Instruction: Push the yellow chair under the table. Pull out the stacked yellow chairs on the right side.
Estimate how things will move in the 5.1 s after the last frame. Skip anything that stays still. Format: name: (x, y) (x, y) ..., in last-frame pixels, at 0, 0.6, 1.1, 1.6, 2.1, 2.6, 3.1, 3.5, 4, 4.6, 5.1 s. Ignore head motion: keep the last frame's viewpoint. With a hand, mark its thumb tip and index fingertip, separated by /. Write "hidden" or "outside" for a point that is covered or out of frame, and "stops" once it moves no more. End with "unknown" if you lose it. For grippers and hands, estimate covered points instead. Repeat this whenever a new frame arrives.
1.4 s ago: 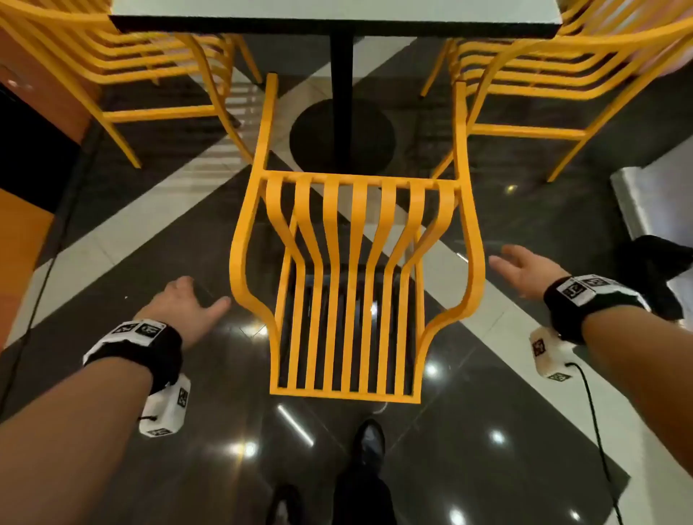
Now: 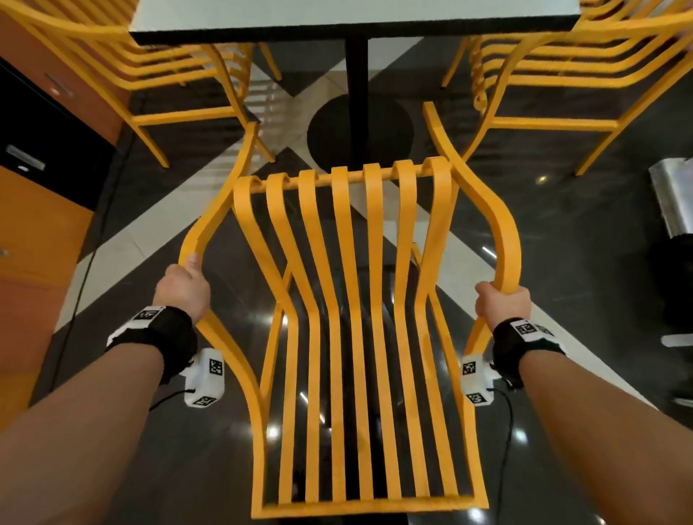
yellow slatted armchair: (353, 308) (322, 311) (314, 303) (307, 271) (289, 211) (314, 153) (309, 123) (307, 104) (305, 102) (399, 65) (399, 65)
left hand: (189, 252)/(187, 278) (281, 417)/(273, 398) (281, 465)/(263, 458) (302, 437)/(257, 370) (204, 299)/(203, 277) (212, 187)/(215, 182) (215, 160)/(220, 162) (225, 118)/(229, 117) (227, 118)/(228, 108) unknown
right hand: (478, 286)/(480, 297) (456, 262)/(460, 264) (467, 239)/(461, 243) (344, 444)/(398, 426) (395, 321)/(416, 299) (409, 201)/(429, 204) (403, 152)/(426, 162) (413, 125)/(423, 121) (412, 116)/(424, 107) unknown

